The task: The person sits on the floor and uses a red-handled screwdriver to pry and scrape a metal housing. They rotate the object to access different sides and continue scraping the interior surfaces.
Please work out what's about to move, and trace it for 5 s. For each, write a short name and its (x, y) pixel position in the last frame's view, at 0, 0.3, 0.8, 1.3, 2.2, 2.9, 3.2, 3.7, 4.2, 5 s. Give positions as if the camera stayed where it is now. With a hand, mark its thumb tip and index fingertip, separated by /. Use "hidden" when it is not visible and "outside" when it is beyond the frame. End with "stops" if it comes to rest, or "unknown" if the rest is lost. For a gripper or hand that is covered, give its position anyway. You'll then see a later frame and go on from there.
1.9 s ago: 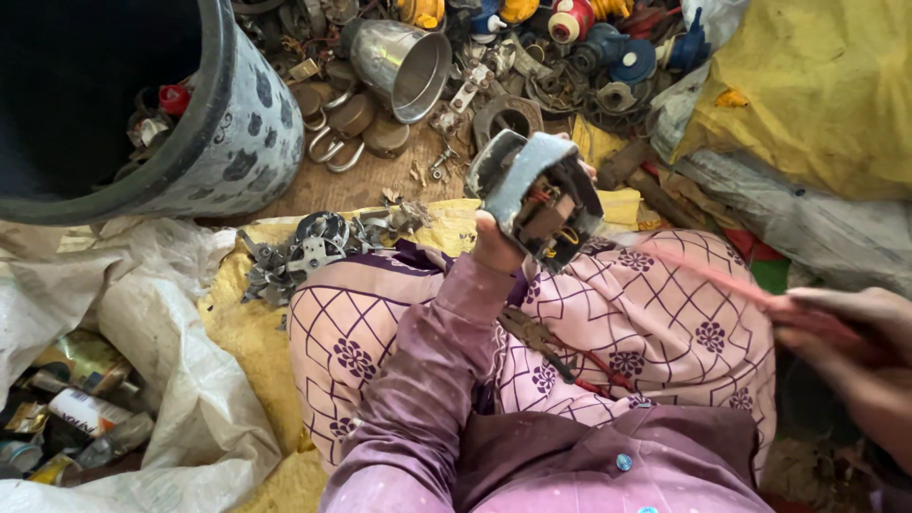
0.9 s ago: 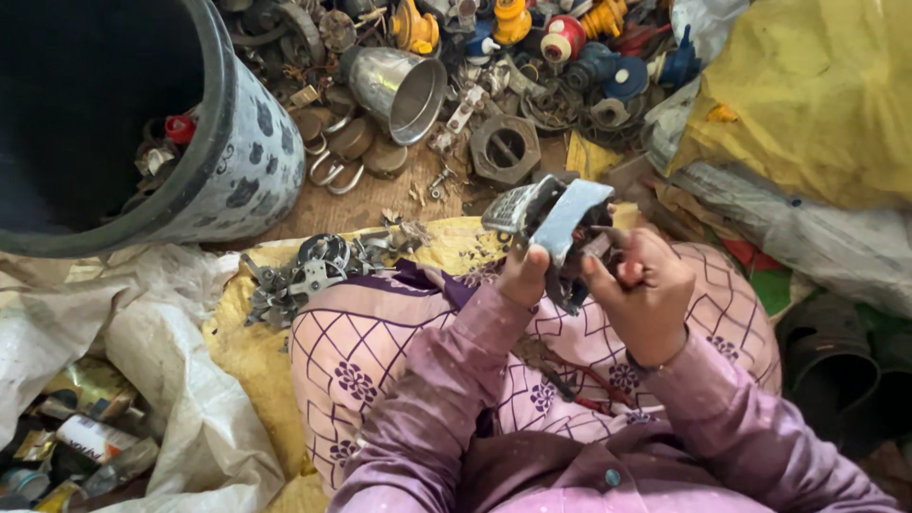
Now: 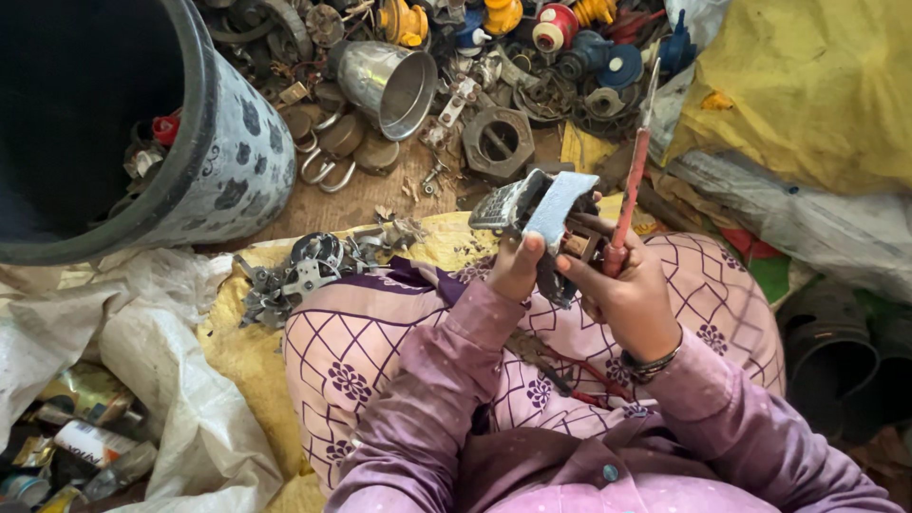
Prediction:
grey metal housing with wiring: (553, 228) (554, 228) (554, 228) (549, 241) (534, 236) (540, 245) (529, 241) (533, 238) (540, 236) (548, 235)
red-handled screwdriver: (634, 178) (621, 178) (591, 208) (641, 206) hidden (677, 196) (644, 221) (633, 236) (630, 245) (618, 231)
left hand: (533, 245)/(577, 191) (578, 243)/(581, 195) (580, 233)/(579, 221) (543, 221)/(577, 182) (502, 210)/(552, 169) (465, 217)/(571, 168) (428, 216)/(555, 160) (431, 180)/(558, 154) (441, 177)/(559, 154) (474, 203)/(557, 163)
right hand: (565, 264)/(571, 227) (568, 269)/(577, 249) (565, 279)/(584, 266) (599, 278)/(605, 245) outside (607, 275)/(616, 267) (614, 277)/(599, 267) (611, 288)/(612, 293) (615, 280)/(613, 290) (601, 281)/(617, 281)

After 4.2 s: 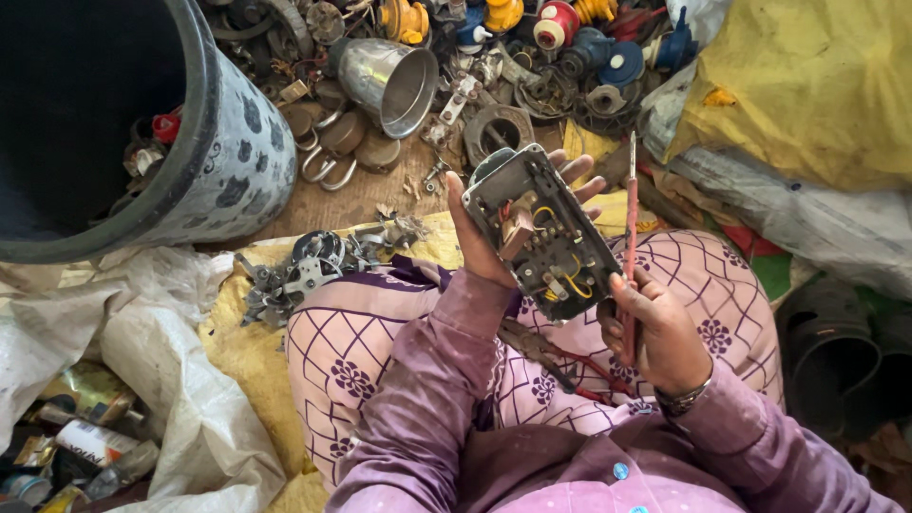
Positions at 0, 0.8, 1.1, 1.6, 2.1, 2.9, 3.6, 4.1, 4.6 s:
grey metal housing with wiring: (542, 234) (549, 232) (552, 235) (500, 207) (515, 215) (522, 220) (541, 234) (563, 228) outside
red-handled screwdriver: (631, 242) (620, 228) (648, 235) (700, 220) (677, 198) (676, 201) (597, 225) (618, 236) hidden
left hand: (442, 174)/(560, 151) (475, 200)/(558, 160) (484, 203)/(566, 166) (403, 182)/(488, 138) (422, 182)/(511, 148) (416, 178)/(520, 141) (458, 183)/(560, 161) (498, 177)/(537, 201) (498, 174)/(512, 174)
right hand: (616, 277)/(614, 287) (602, 278)/(618, 278) (605, 275)/(621, 284) (612, 272)/(628, 258) (602, 267)/(611, 234) (605, 275)/(609, 245) (598, 277)/(579, 302) (608, 271)/(601, 294) outside

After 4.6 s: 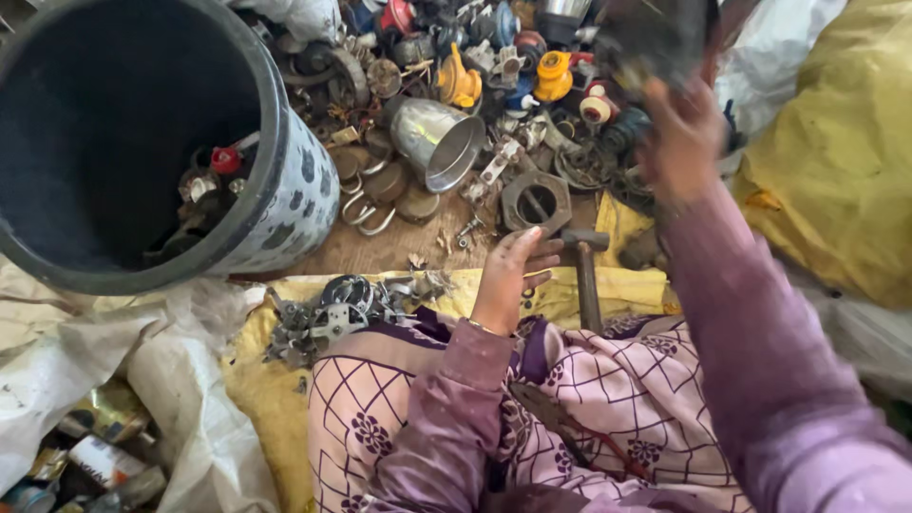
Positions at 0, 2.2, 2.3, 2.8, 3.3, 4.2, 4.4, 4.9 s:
small cross-shaped ceramic and metal switch part: hidden (514, 83) (514, 83) (514, 83) (514, 83) (523, 116) (533, 122) (591, 242)
left hand: (530, 234)/(544, 234) (613, 287)/(628, 293) (611, 286)/(624, 292) (622, 286)/(636, 291) (644, 300)/(655, 309) (627, 284)/(634, 293) (626, 283)/(637, 291) (554, 260)/(550, 255)
right hand: (656, 81)/(658, 74) (535, 86)/(534, 64) (538, 89)/(535, 72) (530, 103)/(538, 54) (521, 109)/(521, 66) (515, 161)/(502, 123) (523, 136)/(545, 112) (634, 241)/(585, 246)

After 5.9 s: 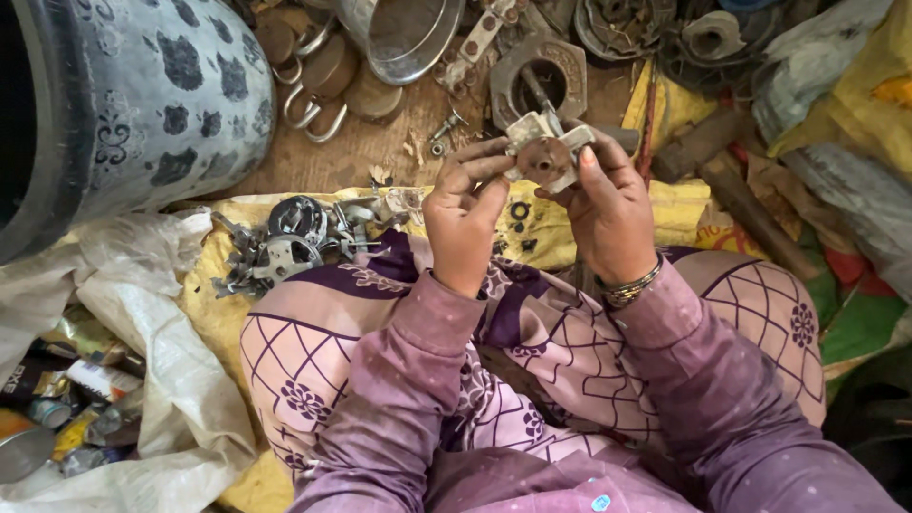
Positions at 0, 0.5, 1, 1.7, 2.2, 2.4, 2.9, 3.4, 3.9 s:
red-handled screwdriver: (648, 128) (648, 128) (648, 128) (679, 95) (502, 206) (501, 228) (499, 230) (498, 221) (501, 222)
small cross-shaped ceramic and metal switch part: (546, 154) (545, 159) (501, 174) (424, 114) (393, 111) (401, 117) (393, 110) stops
left hand: (505, 180)/(510, 166) (484, 164)/(484, 140) (471, 149)/(493, 147) (395, 80)/(412, 45) (358, 83)/(379, 72) (370, 84)/(385, 73) (352, 84)/(372, 57) (358, 89)/(370, 58) (359, 90)/(370, 61)
right hand: (591, 153)/(574, 128) (588, 156)/(568, 136) (650, 135)/(670, 132) (735, 118)/(723, 96) (583, 243)/(556, 238) (572, 247)/(542, 250) (566, 240)/(553, 262) (572, 237)/(557, 260) (574, 237)/(559, 259)

